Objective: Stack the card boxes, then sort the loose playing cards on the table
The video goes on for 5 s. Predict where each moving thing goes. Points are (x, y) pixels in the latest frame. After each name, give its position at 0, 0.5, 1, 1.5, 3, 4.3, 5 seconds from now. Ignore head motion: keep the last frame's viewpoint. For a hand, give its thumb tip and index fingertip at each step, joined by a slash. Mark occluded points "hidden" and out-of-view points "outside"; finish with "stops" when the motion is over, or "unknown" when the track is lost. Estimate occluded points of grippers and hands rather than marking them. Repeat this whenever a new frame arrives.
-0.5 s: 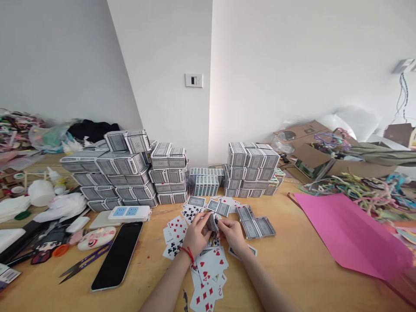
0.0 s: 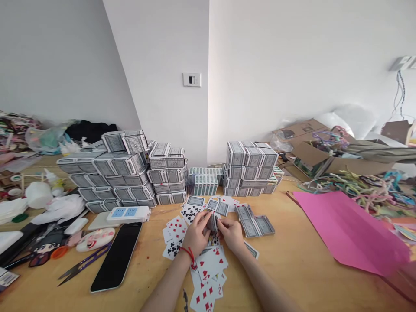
folded grey-backed playing card piece: (212, 222) (211, 221) (212, 220) (212, 221) (212, 226) (197, 206) (196, 207)
strip of joined grey-backed playing cards: (218, 207) (218, 207) (218, 207) (218, 207) (218, 207) (216, 206) (213, 216)
left hand: (205, 230)/(213, 213) (203, 227)/(210, 210) (206, 227)/(209, 210) (206, 226)/(207, 209) (210, 223)/(210, 229) (197, 214)/(198, 224) (197, 217)/(197, 223)
right hand: (217, 220)/(213, 227) (216, 220)/(212, 225) (217, 220)/(215, 226) (212, 229)/(210, 221) (219, 219)/(215, 229) (221, 220)/(218, 215) (216, 222)/(221, 209)

